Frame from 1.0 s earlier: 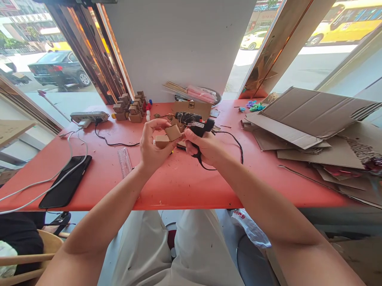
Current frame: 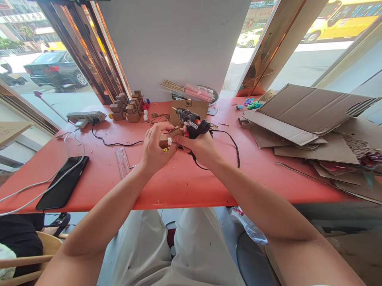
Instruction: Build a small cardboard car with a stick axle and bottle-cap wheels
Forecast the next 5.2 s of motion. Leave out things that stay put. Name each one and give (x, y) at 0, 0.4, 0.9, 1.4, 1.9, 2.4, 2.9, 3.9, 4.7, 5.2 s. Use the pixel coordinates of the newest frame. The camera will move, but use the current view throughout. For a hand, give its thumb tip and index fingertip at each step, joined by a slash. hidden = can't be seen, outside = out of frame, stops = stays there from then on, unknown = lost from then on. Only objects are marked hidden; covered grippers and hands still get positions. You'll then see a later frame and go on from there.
black hot glue gun: (193, 123) (189, 125) (185, 128) (196, 119) (219, 104) (251, 96) (229, 103) (222, 136) (226, 140) (226, 140)
small folded cardboard cabin piece: (175, 133) (177, 134) (177, 137) (170, 133) (154, 128) (154, 125) (153, 119) (159, 123) (161, 123) (158, 120)
black scissors: hidden hidden hidden hidden (198, 135) (198, 135) (198, 135) (198, 135) (191, 133) (187, 120)
left hand: (174, 142)/(170, 130) (175, 130)/(169, 131) (176, 137)/(179, 139) (167, 127)/(174, 133) (148, 115)/(168, 117) (145, 114)/(155, 105) (144, 114)/(151, 106) (147, 112)/(158, 108) (154, 114)/(162, 109) (149, 114)/(153, 106)
right hand: (166, 136)/(184, 134) (172, 140)/(185, 134) (175, 146)/(186, 137) (171, 133)/(190, 131) (197, 106)/(208, 115) (225, 92)/(231, 105) (211, 108)/(219, 111) (219, 147)/(221, 140) (202, 136)/(195, 138) (171, 124)/(182, 134)

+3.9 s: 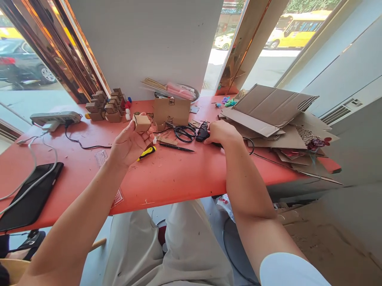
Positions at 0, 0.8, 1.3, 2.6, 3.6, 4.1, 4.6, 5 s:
small folded cardboard cabin piece: (142, 122) (144, 122) (140, 119) (146, 121) (141, 118) (141, 119) (144, 123) (156, 129)
black scissors: (182, 132) (175, 131) (169, 118) (159, 137) (172, 140) stops
left hand: (129, 111)/(140, 107) (136, 113)/(144, 108) (131, 113)/(135, 105) (146, 119)/(140, 121) (134, 115)/(134, 118) (133, 114)/(135, 117) (137, 117)/(139, 119) (157, 133)/(147, 122)
right hand: (202, 143)/(204, 136) (186, 133)/(180, 135) (154, 123)/(166, 132) (152, 142)/(162, 146) (167, 119)/(164, 125) (163, 125)/(156, 124) (164, 121)/(157, 133) (157, 127)/(159, 127)

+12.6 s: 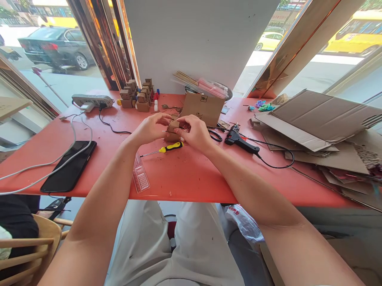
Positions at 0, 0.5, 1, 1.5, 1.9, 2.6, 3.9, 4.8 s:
small folded cardboard cabin piece: (174, 126) (173, 126) (174, 125) (173, 125) (174, 125) (173, 127) (174, 126) (158, 105)
left hand: (169, 135)/(172, 121) (169, 132)/(169, 119) (117, 76)/(128, 103) (170, 125)/(169, 112) (172, 130)/(176, 121) (170, 131)/(174, 123) (172, 131)/(174, 123) (159, 111)/(155, 99)
right hand: (171, 130)/(170, 125) (170, 130)/(169, 124) (170, 130)/(169, 123) (171, 130)/(168, 122) (174, 130)/(168, 121) (172, 139)/(172, 132) (188, 129)/(182, 124) (210, 125)/(203, 124)

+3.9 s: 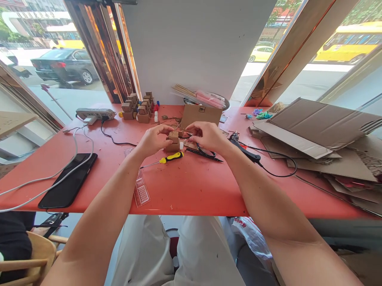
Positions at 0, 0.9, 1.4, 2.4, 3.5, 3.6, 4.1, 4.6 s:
black hot glue gun: (240, 148) (240, 148) (240, 148) (269, 107) (193, 131) (194, 131) (195, 129) (195, 133)
small folded cardboard cabin piece: (173, 137) (157, 117) (165, 123) (163, 126) (167, 134) stops
left hand: (171, 142)/(173, 134) (158, 123)/(154, 111) (166, 128)/(162, 116) (164, 130)/(158, 119) (167, 139)/(164, 127) stops
right hand: (187, 139)/(181, 134) (209, 135)/(202, 133) (244, 130)/(243, 129) (248, 123)/(250, 125) (183, 140)/(187, 149) (183, 142)/(187, 149) (184, 140)/(187, 149) (184, 145)/(184, 149)

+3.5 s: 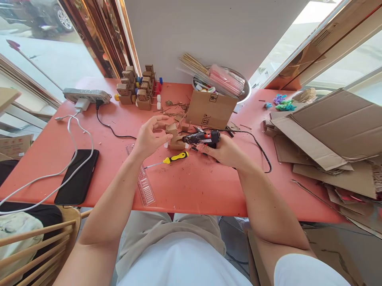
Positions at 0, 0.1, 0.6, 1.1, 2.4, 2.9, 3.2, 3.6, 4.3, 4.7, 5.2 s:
black hot glue gun: (203, 138) (203, 138) (205, 138) (204, 140) (218, 141) (228, 140) (248, 157) (261, 168) (257, 169) stops
small folded cardboard cabin piece: (171, 129) (172, 129) (172, 129) (172, 129) (176, 136) (176, 136) (177, 136) (175, 136) (177, 136) stops
black pen: (210, 154) (210, 154) (210, 154) (210, 154) (210, 154) (210, 154) (210, 154) (210, 154) (210, 154) (211, 149) (220, 135)
left hand: (171, 135)/(168, 119) (172, 136)/(169, 120) (171, 137)/(169, 120) (172, 138)/(170, 122) (172, 141)/(177, 132) (173, 140)/(176, 132) (173, 140)/(176, 132) (172, 140)/(174, 132) (173, 141)/(176, 131) stops
right hand: (190, 145)/(193, 148) (189, 145)/(192, 147) (190, 144)/(193, 147) (190, 147)/(189, 147) (204, 146)/(203, 147) (209, 146)/(212, 148) unknown

